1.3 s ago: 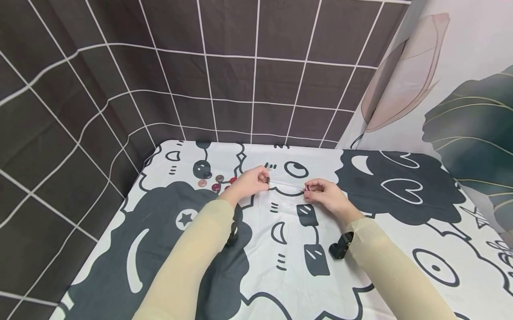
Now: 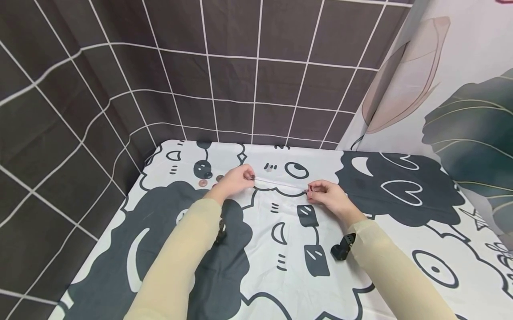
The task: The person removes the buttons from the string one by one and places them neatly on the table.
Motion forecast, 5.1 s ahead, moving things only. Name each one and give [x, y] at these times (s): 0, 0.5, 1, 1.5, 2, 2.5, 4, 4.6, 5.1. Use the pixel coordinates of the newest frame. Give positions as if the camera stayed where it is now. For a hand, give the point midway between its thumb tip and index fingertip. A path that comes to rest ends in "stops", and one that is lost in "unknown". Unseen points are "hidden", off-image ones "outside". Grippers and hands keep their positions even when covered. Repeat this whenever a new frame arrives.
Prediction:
brown button: [249, 177] [244, 177] [240, 181] [241, 184] hidden hidden hidden hidden hidden
left hand: [257, 180] [252, 181] [247, 186] [248, 189] [247, 191] [248, 191] [266, 183] [273, 183] [278, 184]

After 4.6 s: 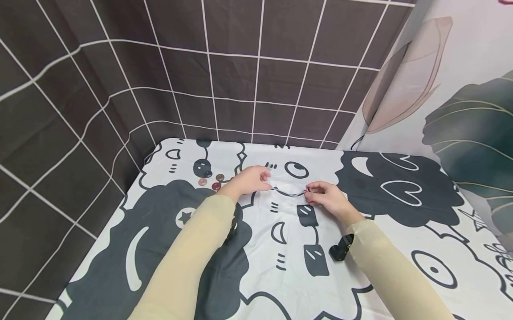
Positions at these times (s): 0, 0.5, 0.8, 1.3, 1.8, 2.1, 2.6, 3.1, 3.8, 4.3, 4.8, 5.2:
left hand: [273, 182] [278, 183] [280, 182] [283, 183] [290, 184] [293, 185] [297, 187] [300, 188] [305, 189] stops

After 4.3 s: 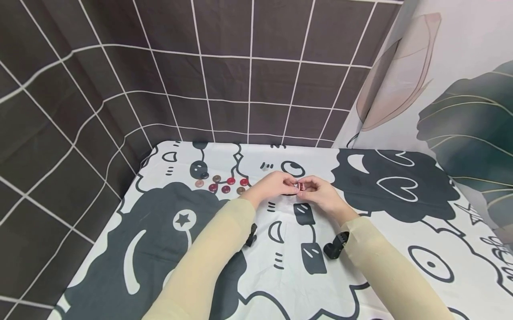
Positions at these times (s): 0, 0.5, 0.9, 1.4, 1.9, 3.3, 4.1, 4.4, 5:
pinkish tan button: [297, 186] [298, 184] [293, 183] [288, 182] [282, 180] [263, 174] [256, 172] [252, 170] [246, 169]
left hand: [302, 189] [304, 186] [301, 186] [298, 184] [293, 183] [274, 178] [267, 175] [264, 174] [257, 173]

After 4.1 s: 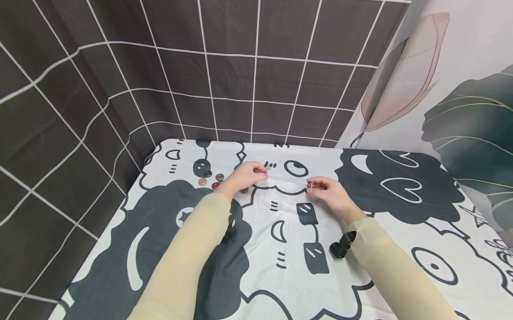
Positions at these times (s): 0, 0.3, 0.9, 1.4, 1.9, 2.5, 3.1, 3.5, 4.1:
pinkish tan button: [259, 171] [255, 169] [249, 168] [241, 168] [235, 167] [227, 169] [213, 171] [207, 171] [198, 176]
left hand: [270, 174] [267, 173] [260, 172] [252, 172] [247, 170] [239, 173] [226, 174] [219, 174] [209, 179]

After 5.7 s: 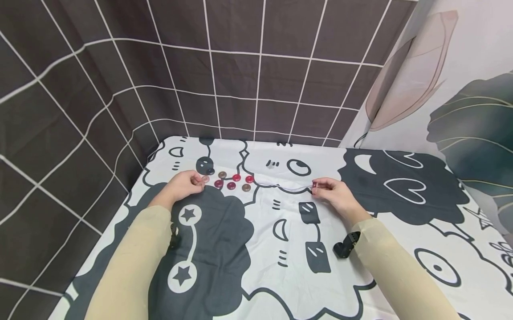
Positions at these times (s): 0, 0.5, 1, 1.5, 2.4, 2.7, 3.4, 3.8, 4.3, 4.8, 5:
left hand: [204, 186] [204, 187] [204, 185] [200, 173] [205, 167] [207, 166] [213, 166] [216, 166] [222, 165] [226, 163] [227, 162]

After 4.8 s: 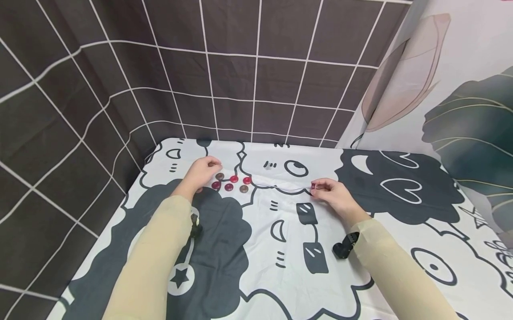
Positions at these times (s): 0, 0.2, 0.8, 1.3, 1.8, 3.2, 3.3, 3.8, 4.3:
left hand: [223, 165] [224, 164] [228, 163] [231, 164] [239, 165] [284, 178] [285, 179] [290, 179] [297, 182]

